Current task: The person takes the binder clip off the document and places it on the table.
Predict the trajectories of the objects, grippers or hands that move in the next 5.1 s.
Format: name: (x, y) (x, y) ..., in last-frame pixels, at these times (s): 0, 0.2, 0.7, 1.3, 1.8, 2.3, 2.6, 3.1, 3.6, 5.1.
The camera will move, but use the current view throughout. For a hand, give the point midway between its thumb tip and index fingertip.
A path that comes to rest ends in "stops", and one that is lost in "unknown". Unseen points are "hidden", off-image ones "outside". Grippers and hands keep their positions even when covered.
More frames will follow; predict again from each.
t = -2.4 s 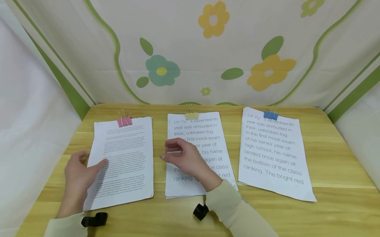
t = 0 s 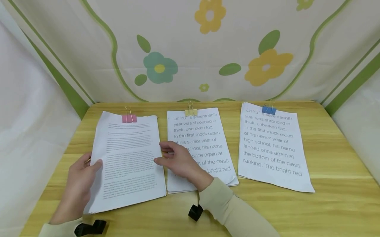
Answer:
small-print paper document: (126, 161) (125, 161) (128, 159) (165, 149) (192, 146) (207, 146) (208, 144) (211, 147) (208, 147) (206, 149)
pink binder clip: (129, 118) (126, 117) (130, 112) (166, 104) (191, 103) (205, 103) (205, 101) (204, 103) (203, 104) (202, 105)
left hand: (95, 156) (94, 155) (101, 154) (137, 144) (166, 140) (181, 141) (180, 140) (182, 129) (178, 124) (176, 121)
right hand: (155, 153) (156, 153) (161, 146) (194, 141) (217, 139) (233, 140) (234, 140) (235, 140) (233, 142) (231, 145)

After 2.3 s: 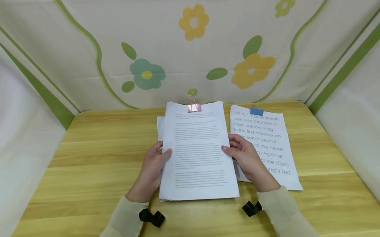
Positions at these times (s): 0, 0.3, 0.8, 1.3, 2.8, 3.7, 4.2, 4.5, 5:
left hand: (171, 146) (171, 146) (172, 134) (168, 129) (165, 127) (164, 126) (164, 127) (164, 124) (163, 122)

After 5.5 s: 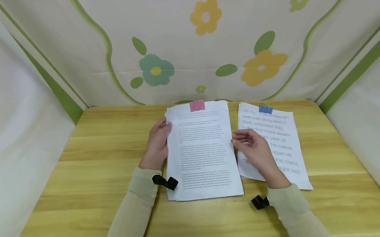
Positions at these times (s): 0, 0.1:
right hand: (234, 137) (234, 128)

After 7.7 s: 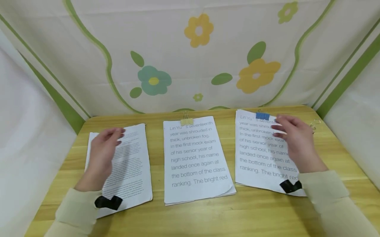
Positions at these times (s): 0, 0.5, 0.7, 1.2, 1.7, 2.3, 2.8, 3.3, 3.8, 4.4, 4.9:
yellow binder clip: (187, 122) (187, 122) (187, 122) (187, 122) (187, 122) (187, 121) (187, 121) (187, 121) (188, 120) (188, 113) (187, 112)
left hand: (118, 129) (163, 140) (169, 144) (167, 145) (166, 145) (165, 144) (162, 141) (168, 138) (165, 137) (165, 135) (168, 128)
right hand: (279, 116) (233, 132) (225, 136) (221, 140) stops

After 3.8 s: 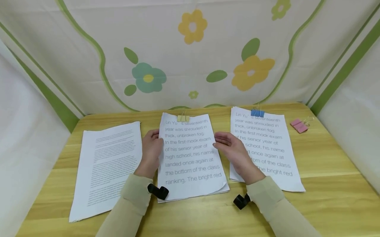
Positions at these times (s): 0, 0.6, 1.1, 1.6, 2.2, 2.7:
large-print paper document: (190, 157) (191, 153) (192, 151) (192, 150) (192, 147) hidden
yellow binder clip: (183, 118) (183, 111) (182, 110) (184, 109) (182, 107) hidden
left hand: (160, 135) (160, 133) (163, 126) (162, 119) (159, 116) unknown

